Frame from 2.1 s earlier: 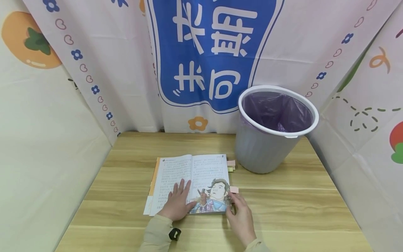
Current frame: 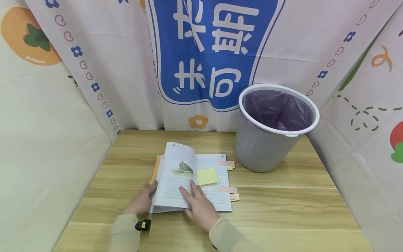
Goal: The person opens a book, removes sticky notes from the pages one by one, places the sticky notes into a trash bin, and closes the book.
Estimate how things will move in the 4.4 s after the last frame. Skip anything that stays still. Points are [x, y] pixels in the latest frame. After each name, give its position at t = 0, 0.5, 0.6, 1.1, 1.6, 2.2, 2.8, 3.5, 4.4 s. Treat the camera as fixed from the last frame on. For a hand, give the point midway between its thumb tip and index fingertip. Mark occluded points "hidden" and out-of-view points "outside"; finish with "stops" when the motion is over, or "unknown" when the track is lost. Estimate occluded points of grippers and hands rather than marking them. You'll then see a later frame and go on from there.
yellow square sticky note: [207, 176] [207, 176] [207, 176] [207, 176] [207, 176] [205, 176] [206, 175] [210, 170] [219, 157]
left hand: [150, 188] [152, 176] [157, 176] [168, 182] [176, 183] [192, 186] [193, 189] [193, 190] unknown
right hand: [177, 198] [174, 204] [174, 204] [175, 203] [195, 182] [202, 181] [204, 183] [207, 172] [220, 157]

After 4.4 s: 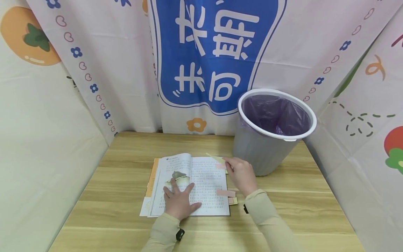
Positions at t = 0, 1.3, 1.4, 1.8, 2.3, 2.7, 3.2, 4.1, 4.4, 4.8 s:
yellow square sticky note: [218, 160] [282, 107] [282, 108] [280, 110] hidden hidden hidden hidden hidden hidden
right hand: [219, 160] [286, 110] [286, 110] [283, 113] [281, 117] [281, 114] [277, 118] [241, 179] [234, 192] [230, 195]

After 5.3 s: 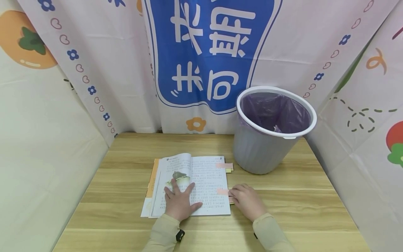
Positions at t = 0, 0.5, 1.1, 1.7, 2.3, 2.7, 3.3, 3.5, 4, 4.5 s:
pink sticky strip: [225, 192] [223, 192] [223, 192] [223, 191] [225, 186] [235, 162] [280, 111] [280, 106] [272, 115] [273, 118]
right hand: [224, 195] [221, 194] [221, 193] [221, 192] [225, 187] [236, 166] [281, 113] [282, 109] [272, 114] [269, 117]

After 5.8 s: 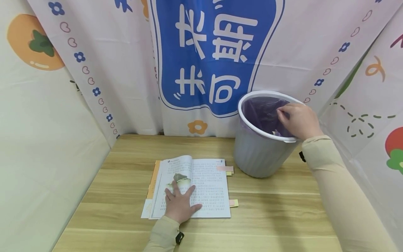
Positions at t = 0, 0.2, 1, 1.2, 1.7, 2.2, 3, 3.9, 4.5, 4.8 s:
pink sticky strip: [225, 168] [225, 168] [225, 168] [222, 168] [222, 168] [222, 168] [222, 166] [226, 163] [246, 132] [267, 113]
right hand: [272, 112] [269, 112] [220, 165] [220, 168] [219, 169] [220, 169] [220, 168] [224, 165] [248, 136] [269, 117]

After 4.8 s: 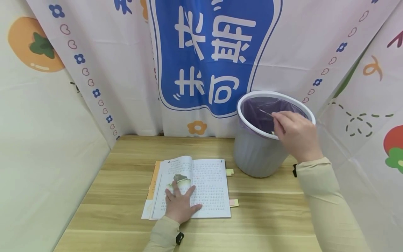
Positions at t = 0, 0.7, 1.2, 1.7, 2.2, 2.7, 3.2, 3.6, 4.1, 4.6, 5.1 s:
pink sticky strip: [266, 113] [279, 105] [277, 111] hidden hidden hidden hidden hidden hidden hidden hidden
right hand: [268, 117] [279, 109] [277, 114] [275, 112] [277, 111] [257, 159] [234, 201] [227, 206] [220, 208] [220, 203] [221, 197]

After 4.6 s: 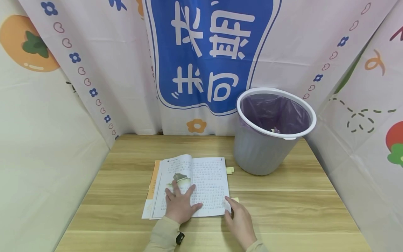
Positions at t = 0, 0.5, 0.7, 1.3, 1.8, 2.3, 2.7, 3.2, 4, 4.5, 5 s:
right hand: [220, 202] [221, 196] [217, 193] [194, 193] [182, 199] [174, 203] [171, 206] [175, 205] [198, 191] [199, 190] [201, 187]

